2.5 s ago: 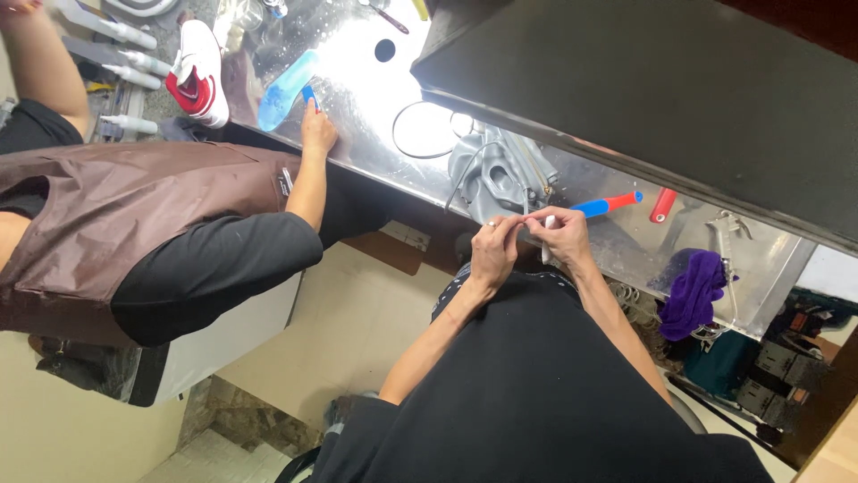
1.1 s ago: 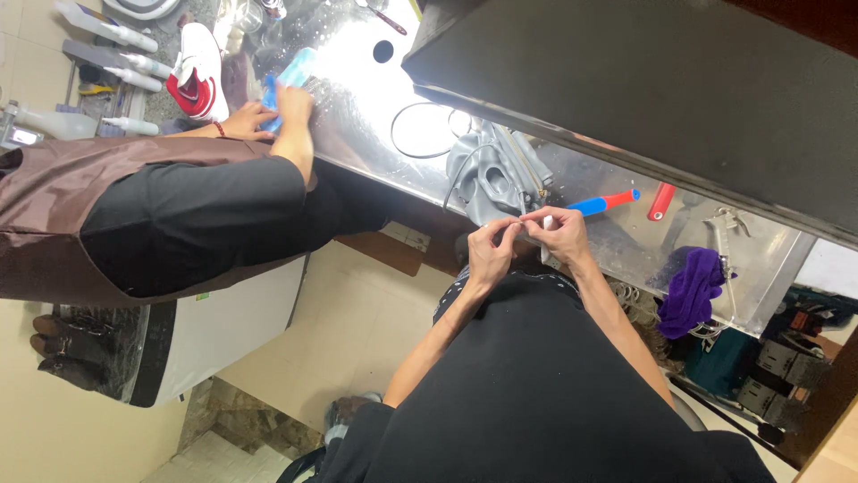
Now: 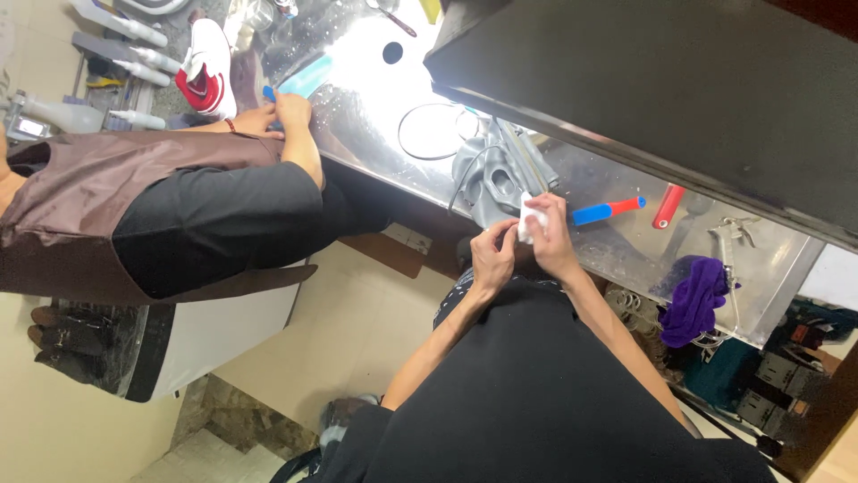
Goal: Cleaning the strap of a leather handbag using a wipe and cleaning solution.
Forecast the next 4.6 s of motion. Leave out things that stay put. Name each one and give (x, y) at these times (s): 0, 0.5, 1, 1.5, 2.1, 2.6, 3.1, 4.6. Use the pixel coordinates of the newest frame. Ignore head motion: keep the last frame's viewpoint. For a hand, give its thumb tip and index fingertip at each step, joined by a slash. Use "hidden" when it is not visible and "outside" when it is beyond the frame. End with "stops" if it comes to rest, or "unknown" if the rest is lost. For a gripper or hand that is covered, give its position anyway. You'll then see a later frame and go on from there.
white wipe: (530, 219) (531, 219) (530, 217) (542, 223) (536, 242) stops
right hand: (529, 215)/(532, 201) (527, 216)/(525, 206) (528, 217)/(526, 208) (540, 217)/(539, 209) (529, 219)/(529, 220) (526, 221)/(528, 224) stops

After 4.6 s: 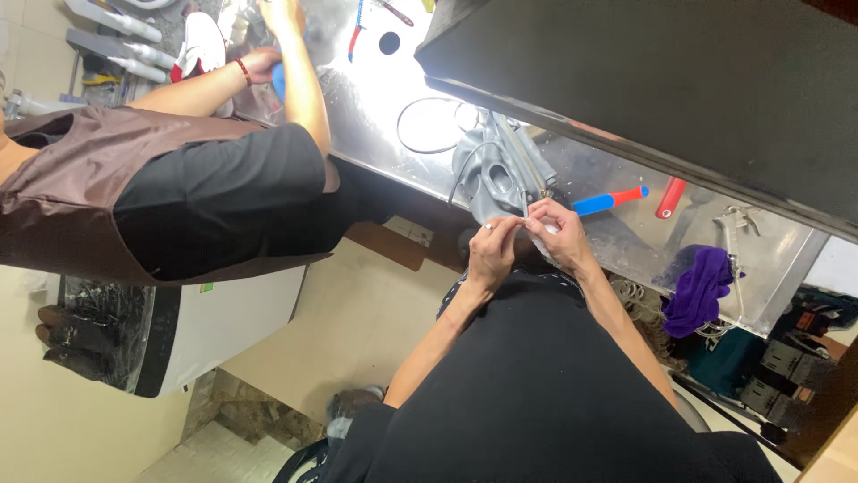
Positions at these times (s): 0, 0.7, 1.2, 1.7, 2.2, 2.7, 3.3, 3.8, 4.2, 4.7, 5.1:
gray leather handbag with strap: (501, 168) (502, 167) (504, 168) (505, 168) (517, 168) (526, 161) (513, 163) (531, 166) (515, 168) (528, 171) (525, 170)
white wipe: (540, 239) (537, 241) (577, 233) (582, 219) stops
left hand: (514, 223)/(518, 218) (517, 225)/(520, 215) (518, 252)/(516, 238) (533, 261)/(534, 245) (511, 257)/(512, 251) (477, 267)/(488, 267) (483, 271)/(485, 264) (463, 255)/(470, 247) (514, 259)/(531, 264) (581, 302)/(600, 293) (566, 283)/(577, 276)
right hand: (528, 221)/(528, 224) (530, 215)/(520, 217) (580, 218)/(581, 215) (553, 203)/(540, 203) (586, 176)/(574, 174) (609, 163)/(607, 154) (716, 188)/(707, 222) (774, 198)/(753, 215) (647, 197)/(660, 189) (558, 229)/(549, 231) (601, 220)/(585, 229)

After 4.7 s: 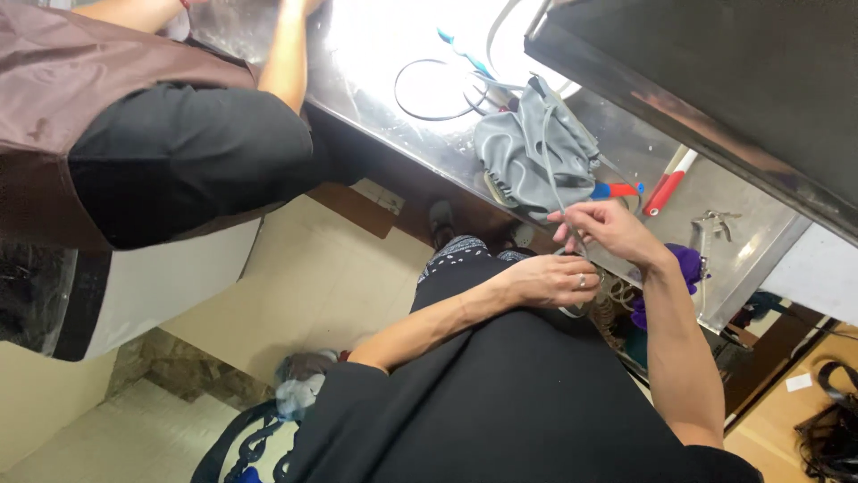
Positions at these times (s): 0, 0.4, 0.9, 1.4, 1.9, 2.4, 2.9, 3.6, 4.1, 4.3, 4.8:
gray leather handbag with strap: (539, 154) (537, 153) (529, 149) (538, 147) (529, 138) (546, 149) (538, 141) (537, 146) (540, 144) (536, 143) (526, 138)
white wipe: (590, 211) (590, 211) (590, 211) (600, 213) (545, 149) (529, 152) (523, 127) (520, 130) (512, 153) (510, 166) (523, 221)
left hand: (578, 295)/(598, 287) (568, 275)/(583, 270) (536, 200)/(537, 195) (507, 198)/(511, 186) (509, 204)/(516, 201) (494, 188)/(493, 188) (497, 190)/(495, 196) (495, 118)/(509, 143) (525, 113)/(526, 125) (532, 117)/(532, 125) (532, 133)/(540, 142)
right hand: (564, 220)/(552, 220) (606, 213)/(587, 221) (602, 210)/(599, 211) (589, 218)/(597, 204) (547, 146)/(554, 142) (566, 134)/(521, 137) (523, 114)/(513, 116) (526, 118)/(512, 127) (516, 138)/(522, 144) (518, 150)/(522, 156) (526, 204)/(534, 211)

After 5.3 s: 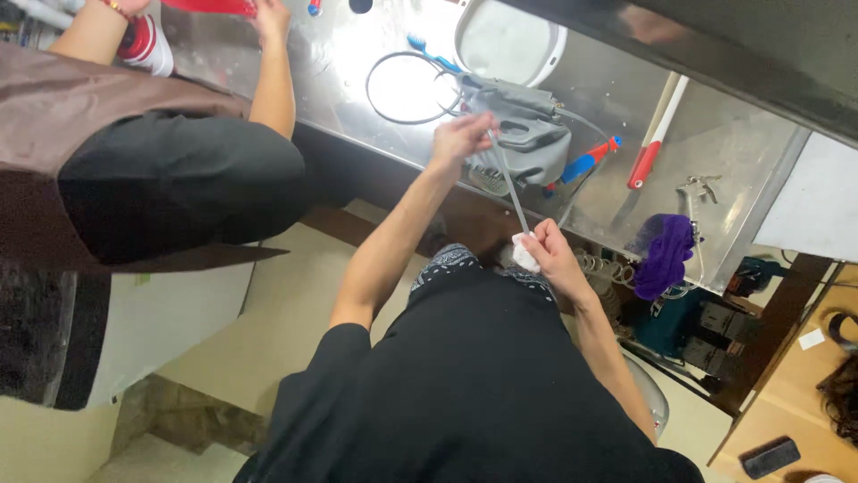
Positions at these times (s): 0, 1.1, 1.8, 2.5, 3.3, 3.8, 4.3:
gray leather handbag with strap: (516, 137) (515, 130) (507, 118) (489, 119) (492, 120) (488, 140) (537, 195)
white wipe: (526, 252) (578, 288) (615, 219) (592, 203) stops
left hand: (487, 120)/(492, 119) (450, 192)/(455, 184) (449, 220)/(452, 206) (458, 222)/(459, 213) (428, 171)/(430, 164) (437, 127)/(445, 128) (394, 68)/(413, 70)
right hand: (526, 236)/(539, 242) (581, 278)/(601, 278) (626, 207)/(625, 198) (488, 158)/(471, 159) (501, 171)/(508, 159) (520, 138)/(513, 113) (577, 213)/(565, 212)

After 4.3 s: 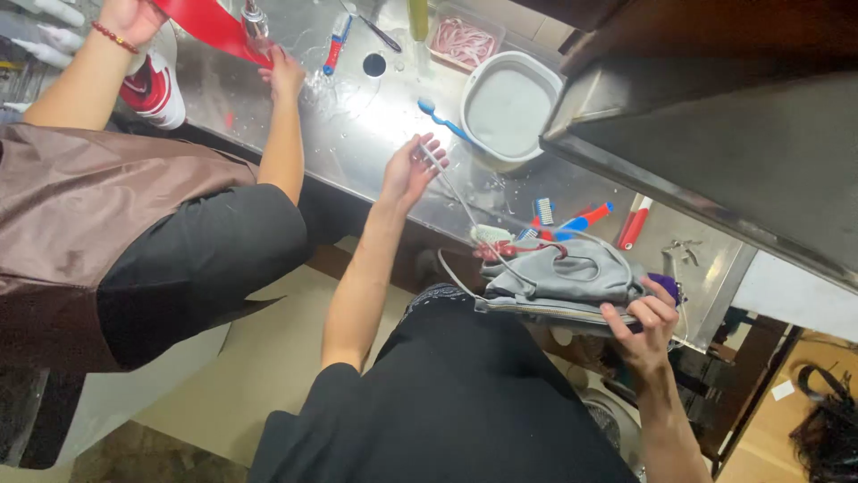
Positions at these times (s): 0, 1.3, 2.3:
gray leather handbag with strap: (563, 279) (589, 232) (606, 224)
left hand: (414, 136)/(432, 137) outside/(451, 451) (460, 312)/(458, 278)
right hand: (607, 305)/(599, 308) (595, 170)/(577, 165) (621, 272)/(638, 264)

